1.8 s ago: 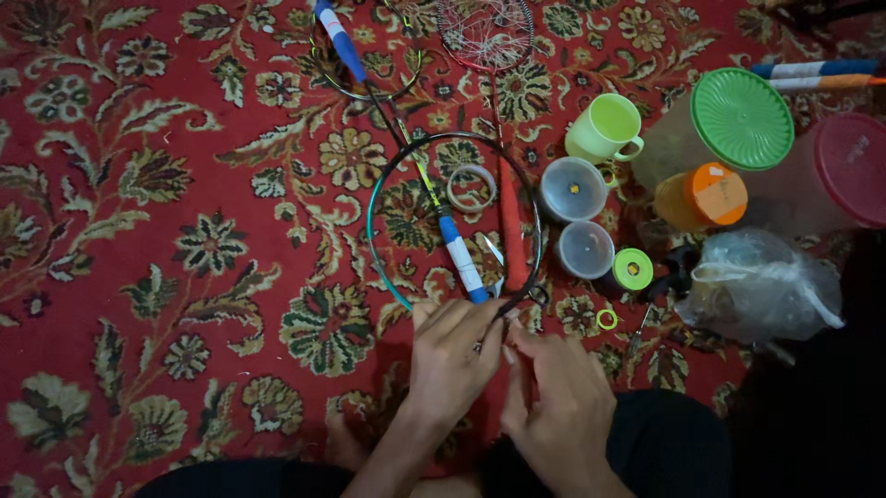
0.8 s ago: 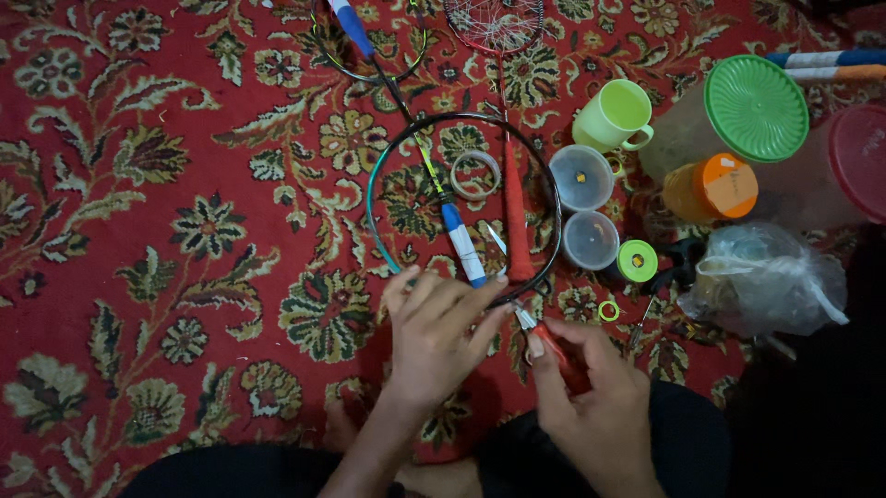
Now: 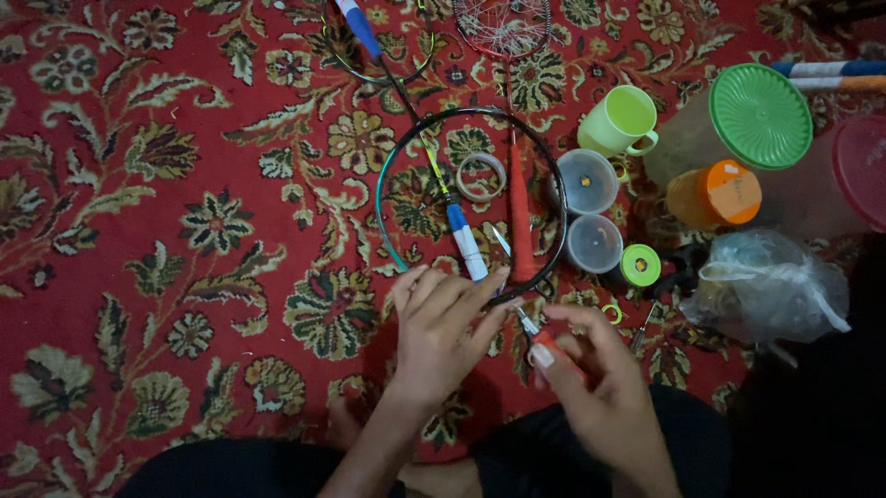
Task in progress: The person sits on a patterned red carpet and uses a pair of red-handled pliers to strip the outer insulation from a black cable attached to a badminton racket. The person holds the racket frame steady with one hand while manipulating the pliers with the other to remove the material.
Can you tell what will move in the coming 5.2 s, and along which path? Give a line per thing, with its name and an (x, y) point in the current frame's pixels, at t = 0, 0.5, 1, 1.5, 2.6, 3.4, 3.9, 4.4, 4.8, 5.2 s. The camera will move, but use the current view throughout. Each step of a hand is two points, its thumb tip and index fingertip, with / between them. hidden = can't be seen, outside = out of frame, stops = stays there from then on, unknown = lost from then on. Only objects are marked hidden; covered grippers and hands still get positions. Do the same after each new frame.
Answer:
black and teal badminton racket with blue grip: (418, 126) (417, 125) (425, 134) (427, 144) (349, 196) (166, 321) (6, 359) (249, 269) (352, 255) (362, 252)
red-handled pliers: (545, 343) (545, 346) (529, 324) (593, 304) (580, 263) (546, 261) (663, 320) stops
small black and yellow hand tool: hidden hidden hidden hidden hidden hidden (531, 235) (621, 241) (568, 333) (561, 339)
left hand: (510, 304)/(505, 273) (510, 302)/(507, 281) (516, 300)/(521, 295) (518, 314)/(518, 301) (519, 335)/(520, 307) (373, 326)/(361, 301) (261, 355)/(239, 338) (424, 311)/(418, 286) (514, 335)/(506, 303) (531, 345)/(517, 312)
right hand: (539, 354)/(539, 316) (527, 349)/(532, 325) (531, 345)/(533, 317) (558, 300)/(559, 287) (528, 275)/(515, 251) (472, 277)/(469, 268) (529, 259)/(522, 232) (601, 255)/(601, 230) (576, 349)/(557, 305) (567, 342)/(549, 300)

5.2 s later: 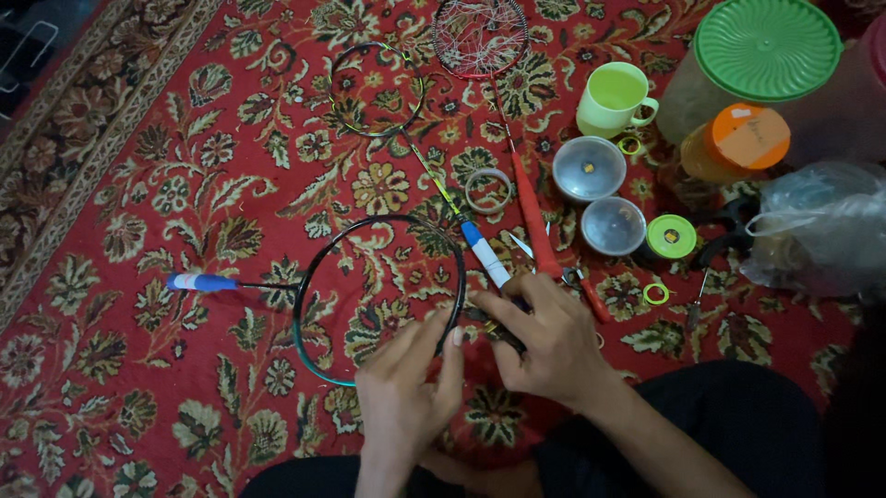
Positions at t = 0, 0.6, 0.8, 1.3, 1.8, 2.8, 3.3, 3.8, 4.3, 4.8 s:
black and teal badminton racket with blue grip: (300, 288) (303, 290) (299, 292) (309, 286) (310, 286) (305, 289) (316, 277) (338, 262) (332, 242) (299, 235)
red-handled pliers: (588, 295) (588, 295) (588, 295) (588, 295) (588, 295) (588, 295) (588, 295) (588, 295) (588, 295) (569, 291)
small black and yellow hand tool: (496, 325) (499, 332) (497, 335) (512, 347) (523, 319) (520, 329) (525, 338) (535, 340) (574, 286) (569, 294)
left hand: (459, 335)/(449, 309) (465, 340)/(462, 316) (463, 343)/(461, 320) (477, 359)/(473, 334) (475, 362)/(471, 340) (477, 368)/(476, 341) (479, 373)/(482, 349) (496, 370)/(501, 347) (447, 345)/(459, 319) (412, 327)/(410, 308)
right hand: (506, 327)/(475, 293) (515, 332)/(479, 308) (513, 334)/(478, 311) (537, 383)/(500, 364) (530, 323)/(496, 290) (527, 329)/(497, 302) (548, 375)/(512, 358) (556, 375)/(534, 368) (575, 289)/(589, 255) (594, 289)/(598, 285)

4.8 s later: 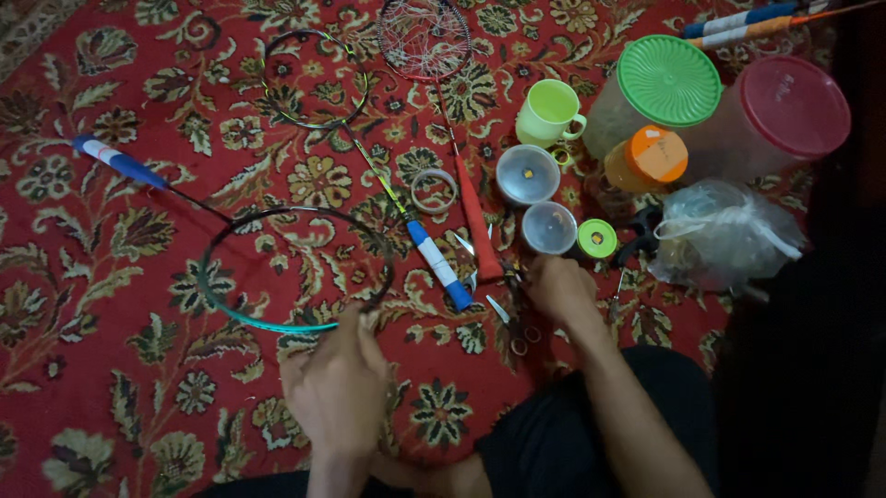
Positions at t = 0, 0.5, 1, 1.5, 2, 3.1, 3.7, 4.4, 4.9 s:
black and teal badminton racket with blue grip: (233, 224) (153, 240) (216, 169) (359, 170) (312, 174) (328, 191) (321, 190) (330, 192) (342, 201)
red-handled pliers: (526, 281) (496, 301) (392, 368) hidden (140, 492) (115, 475) outside (83, 497) (220, 445)
left hand: (361, 325)/(359, 305) (293, 333)/(300, 315) (333, 342)/(344, 308) (426, 326)/(427, 299) (427, 332)/(419, 305) (435, 334)/(435, 308) (426, 338)/(426, 310) (436, 338)/(429, 309) (442, 349)/(434, 317)
right hand: (531, 286)/(534, 282) (520, 309)/(535, 296) (501, 284)/(504, 271) (453, 365)/(462, 328) (449, 363)/(456, 340) (454, 360)/(449, 346) (460, 359)/(459, 334) (450, 360)/(454, 340) (457, 354)/(467, 345)

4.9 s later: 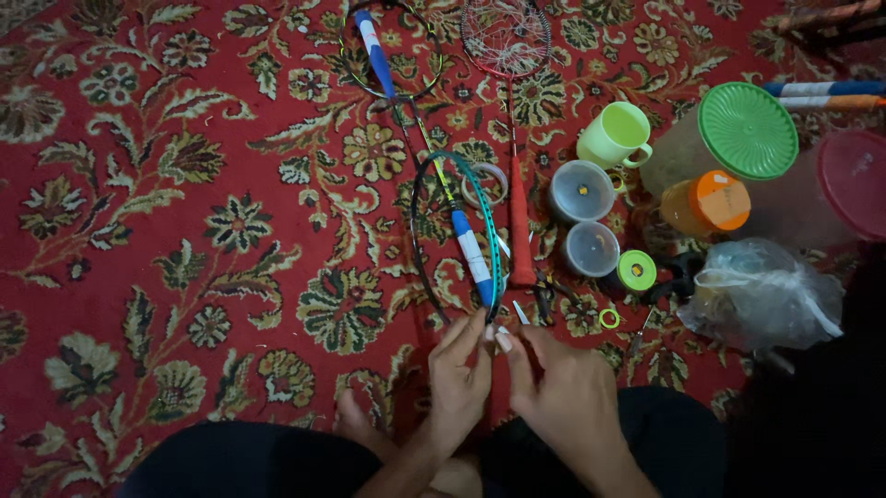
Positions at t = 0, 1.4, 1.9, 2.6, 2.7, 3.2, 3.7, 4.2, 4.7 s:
black and teal badminton racket with blue grip: (421, 169) (420, 174) (417, 170) (420, 178) (420, 177) (415, 182) stops
red-handled pliers: (515, 340) (518, 338) (539, 340) (510, 340) (511, 340) (530, 338) (514, 343) (495, 338) (515, 339)
left hand: (483, 339)/(484, 306) (488, 333)/(486, 305) (487, 330)/(480, 299) (483, 344)/(482, 309) (483, 340)/(487, 313) (482, 336)/(471, 304) stops
right hand: (508, 346)/(516, 340) (513, 342)/(521, 329) (517, 343)/(521, 316) (507, 342)/(521, 341) (504, 338)/(524, 343) (511, 339)/(514, 316) (500, 349)/(499, 323) (487, 340)/(497, 334) (496, 339)/(500, 323)

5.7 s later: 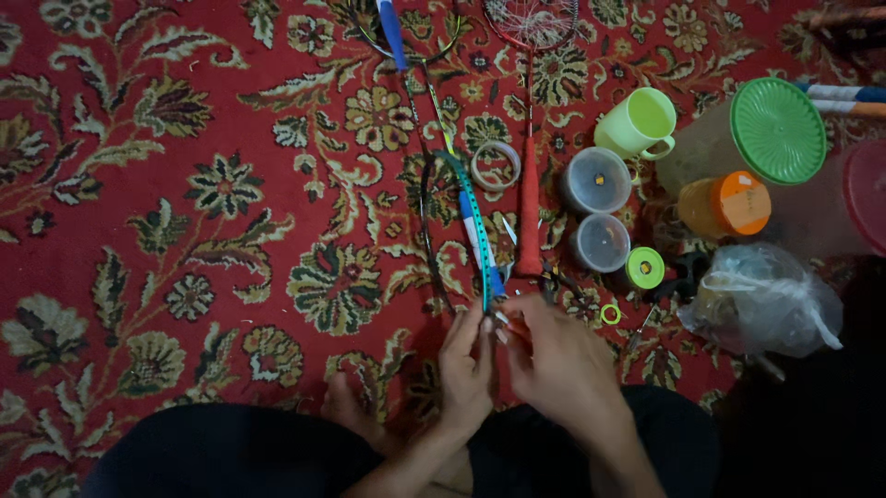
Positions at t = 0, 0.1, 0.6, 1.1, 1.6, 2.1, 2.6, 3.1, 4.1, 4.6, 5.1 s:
black and teal badminton racket with blue grip: (428, 160) (425, 159) (424, 159) (426, 158) (425, 157) (426, 160) (426, 157) (429, 156) (519, 163) (514, 166) (513, 177)
red-handled pliers: (509, 326) (523, 329) (528, 324) (513, 315) (532, 313) (523, 318) (513, 314) (513, 312) (550, 360) (551, 358) (530, 364)
left hand: (487, 322)/(494, 295) (485, 324)/(475, 293) (484, 324)/(481, 293) (493, 325)/(492, 295) (485, 323)/(474, 289) (487, 324)/(481, 288) (495, 326)/(487, 291) (484, 318)/(477, 281) (495, 311)/(489, 297) (498, 316)/(487, 306) (500, 336)/(509, 315)
right hand: (508, 341)/(510, 315) (515, 342)/(527, 311) (511, 322)/(513, 311) (503, 320)/(519, 317) (520, 319)/(525, 299) (511, 322)/(516, 305) (502, 318)/(509, 307) (504, 315)/(511, 311) (531, 355)/(531, 328) (531, 353)/(531, 327) (516, 366)/(530, 352)

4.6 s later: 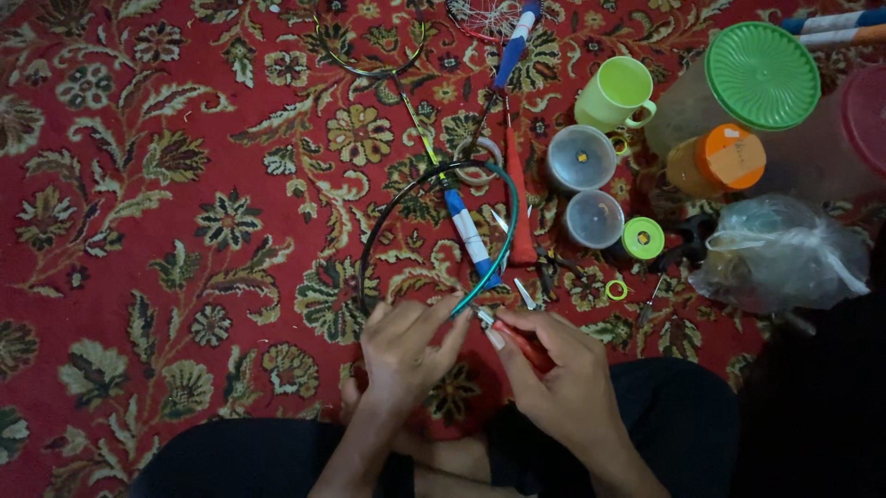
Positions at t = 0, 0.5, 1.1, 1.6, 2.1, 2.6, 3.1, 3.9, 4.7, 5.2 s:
black and teal badminton racket with blue grip: (461, 163) (467, 173) (458, 170) (463, 171) (467, 175) (470, 175) (466, 191) (464, 191) (474, 192) (464, 194)
red-handled pliers: (518, 340) (513, 350) (525, 343) (524, 344) (495, 335) (495, 348) (510, 348) (507, 356) (488, 346) (514, 342)
left hand: (468, 307)/(456, 298) (477, 326)/(484, 305) (470, 306)/(449, 298) (472, 312)/(458, 303) (476, 322)/(476, 299) (470, 327)/(469, 302) (455, 315)/(443, 290) (456, 320)/(453, 307) (468, 328)/(470, 314) (462, 311)/(454, 291)
right hand: (497, 338)/(497, 313) (499, 353)/(513, 338) (503, 348)/(506, 321) (505, 347)/(501, 320) (498, 347)/(492, 324) (488, 357)/(488, 332) (492, 352)/(498, 328) (490, 357)/(496, 339) (487, 362)/(481, 341) (497, 347)/(500, 320)

